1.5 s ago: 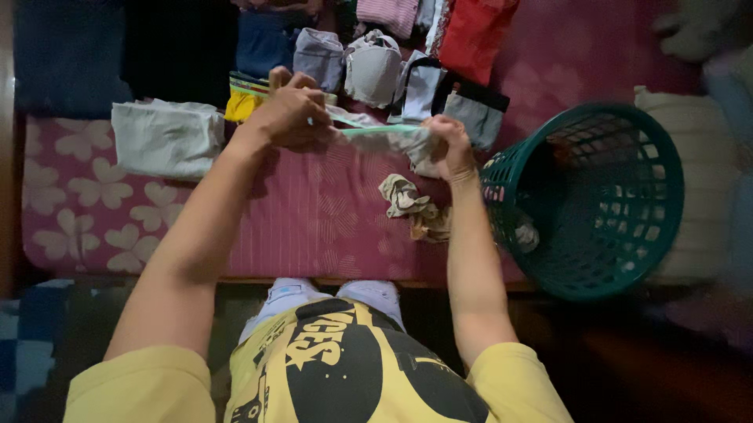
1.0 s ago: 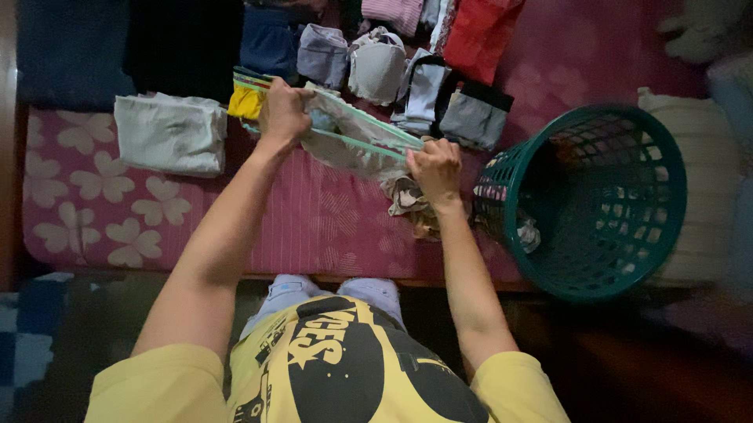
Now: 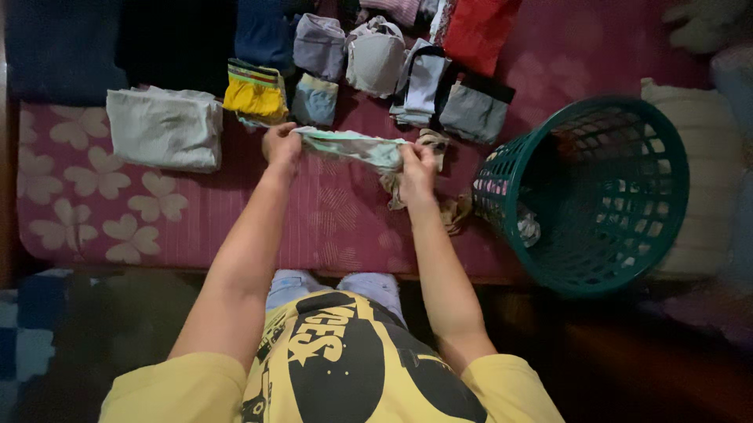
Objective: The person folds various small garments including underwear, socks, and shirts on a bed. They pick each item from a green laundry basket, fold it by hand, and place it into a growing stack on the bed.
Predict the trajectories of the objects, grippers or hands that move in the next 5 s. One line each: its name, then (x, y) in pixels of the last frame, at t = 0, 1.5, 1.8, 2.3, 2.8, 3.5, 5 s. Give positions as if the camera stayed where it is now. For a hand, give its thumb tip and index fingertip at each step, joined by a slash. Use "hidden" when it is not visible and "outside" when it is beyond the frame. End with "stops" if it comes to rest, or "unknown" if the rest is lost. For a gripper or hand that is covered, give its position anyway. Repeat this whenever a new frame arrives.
pale underwear with mint green trim: (351, 147) (354, 148) (359, 124) (341, 178) (341, 172) (357, 150) (368, 181)
left hand: (296, 127)/(294, 119) (301, 129)/(301, 120) (308, 124)/(306, 117) (304, 206)/(300, 204) (339, 211)/(329, 190) (326, 142)/(327, 132) (369, 178)/(371, 172)
right hand: (405, 141)/(406, 142) (412, 146)/(413, 145) (414, 136)/(407, 132) (372, 207)/(379, 206) (365, 188)/(369, 185) (383, 144)/(391, 131) (375, 176)/(378, 169)

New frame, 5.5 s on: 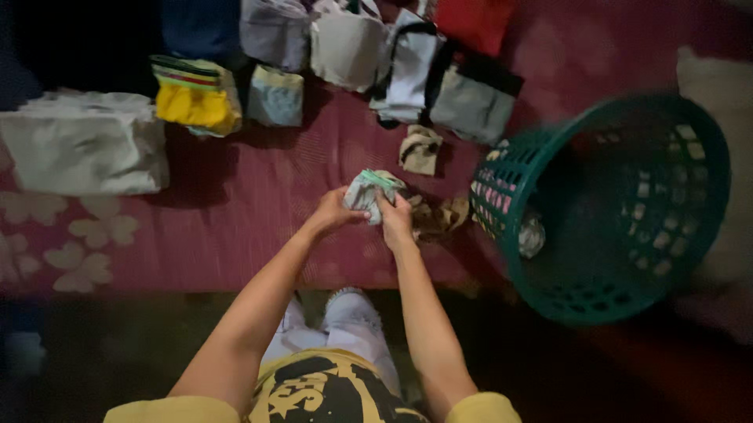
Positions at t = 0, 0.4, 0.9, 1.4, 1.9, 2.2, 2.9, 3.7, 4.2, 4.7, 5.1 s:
pale underwear with mint green trim: (369, 194) (333, 200) (260, 154) (275, 134) (316, 126) (298, 99) (278, 90) (274, 96) stops
cream underwear with cartoon print: (400, 192) (400, 192) (400, 192) (400, 192) (400, 192) (400, 192) (400, 192) (392, 193) (335, 154) (287, 185) (241, 241)
left hand: (367, 217)/(360, 201) (323, 201)/(324, 201) (202, 132)/(216, 148) (207, 114)/(214, 117) (241, 103)/(235, 90) (261, 98)/(246, 75) (274, 106)/(266, 69) (272, 117)/(279, 74) (330, 156)/(327, 135) (234, 175)/(245, 182) (134, 165)/(169, 178)
right hand: (378, 193)/(375, 189) (333, 192)/(329, 197) (240, 146)/(233, 148) (267, 122)/(258, 117) (315, 115)/(306, 109) (298, 87)/(289, 81) (291, 97)/(299, 86) (394, 176)/(397, 172) (368, 136)/(363, 131) (366, 117)/(366, 116) (313, 178)/(329, 187)

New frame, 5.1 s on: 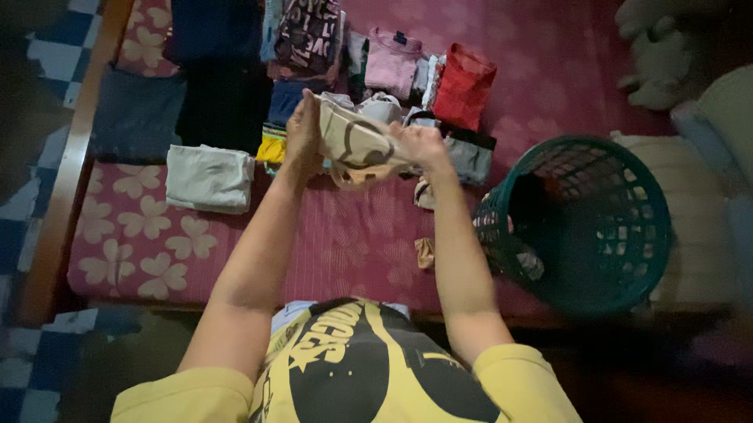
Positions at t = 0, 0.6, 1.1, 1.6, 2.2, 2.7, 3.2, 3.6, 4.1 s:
cream underwear with cartoon print: (356, 142) (405, 157) (385, 138) (411, 170) (382, 157) (363, 192) (354, 192) (352, 205) (351, 208)
left hand: (309, 97)/(322, 108) (399, 118)/(405, 100) (351, 56)/(352, 80) (369, 130)/(365, 137) (345, 132)/(338, 130) (323, 176)/(323, 175) (323, 195)/(326, 194) (322, 187)/(326, 182) (354, 190)/(357, 180)
right hand: (393, 126)/(396, 142) (388, 105)/(381, 120) (410, 168)/(411, 165) (504, 140)/(486, 149) (421, 175)/(433, 175) (398, 190)/(402, 189) (385, 209)/(382, 206) (385, 205)/(387, 196) (370, 205)/(383, 180)

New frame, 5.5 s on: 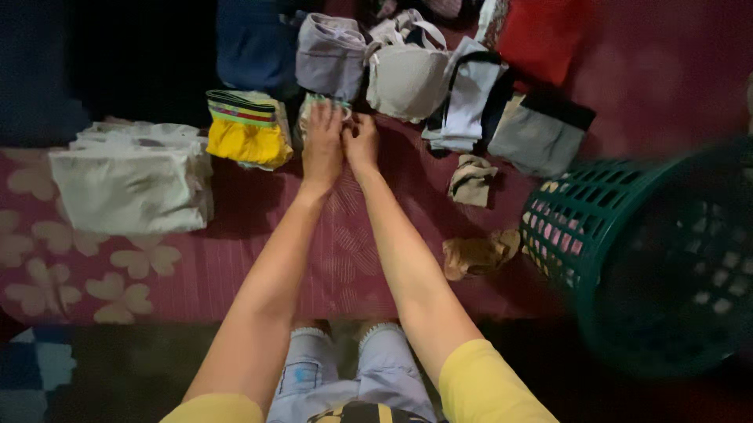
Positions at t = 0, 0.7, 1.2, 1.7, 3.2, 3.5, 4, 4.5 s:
cream underwear with cartoon print: (325, 115) (321, 134) stops
tan underwear: (479, 254) (478, 255) (403, 247) (408, 328) (403, 403) (405, 404) (433, 414) outside
left hand: (338, 131)/(337, 100) (331, 142)/(324, 99) (387, 272)/(389, 251) (347, 397)/(377, 388) outside (348, 375)/(341, 344) outside outside
right hand: (345, 122)/(352, 110) (475, 257)/(493, 250) (411, 259)/(419, 246) (507, 296)/(506, 288) outside outside outside outside

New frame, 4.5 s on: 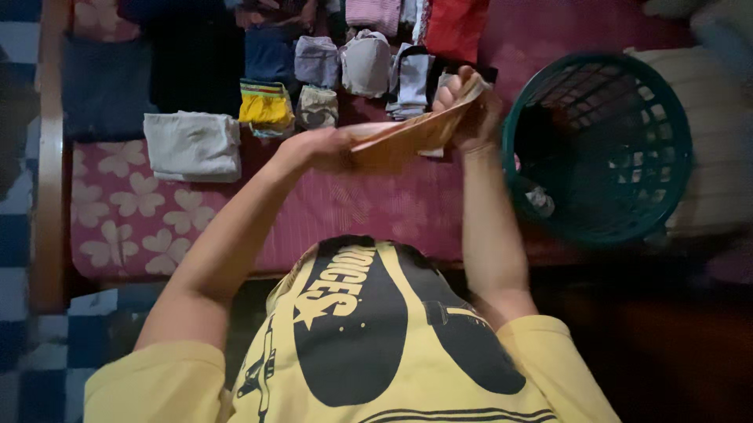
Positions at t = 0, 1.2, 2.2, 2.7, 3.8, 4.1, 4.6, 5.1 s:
tan underwear: (406, 135) (371, 119) (361, 124) (345, 175) (335, 169) (344, 158) (336, 148) (319, 37)
left hand: (353, 171)/(356, 157) (316, 98)/(307, 91) (294, 118)/(307, 105) (303, 190)/(308, 188) (356, 164)/(361, 162) (347, 144)/(323, 128) (326, 117)/(332, 113) (311, 31)/(292, 4)
right hand: (479, 82)/(455, 73) (440, 111)/(450, 108) (412, 127)/(411, 120) (389, 199)/(388, 196) (363, 166)/(370, 156) (359, 144)/(350, 146) (339, 126)/(344, 119) (323, 36)/(333, 19)

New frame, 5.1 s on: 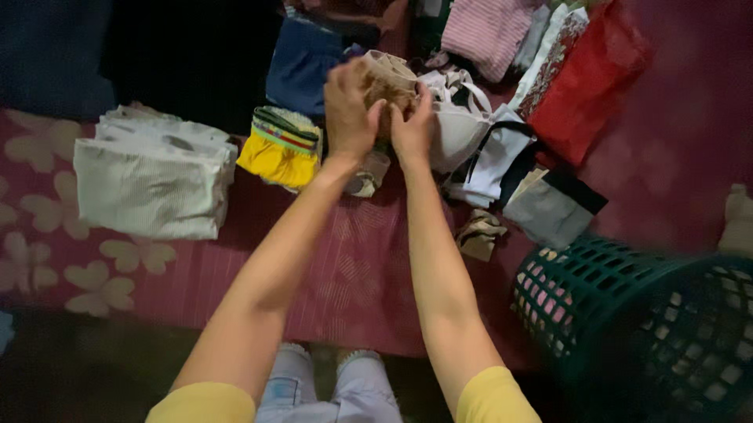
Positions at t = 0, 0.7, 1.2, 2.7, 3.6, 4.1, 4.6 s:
tan underwear: (386, 85) (362, 83) stops
bunch of orange and pink garments: hidden hidden hidden (570, 346) (445, 291) (452, 279) (421, 321)
left hand: (381, 105)/(366, 66) (374, 120)/(384, 81) (625, 359)/(675, 365) (610, 359)/(644, 350) (429, 285)/(417, 264) (421, 290)/(410, 274) (388, 346)/(402, 309)
right hand: (394, 104)/(417, 81) (433, 218)/(444, 197) (618, 342)/(646, 345) (594, 350)/(590, 339) (459, 292)/(456, 282) (461, 303)/(481, 292) (439, 305)/(417, 287)

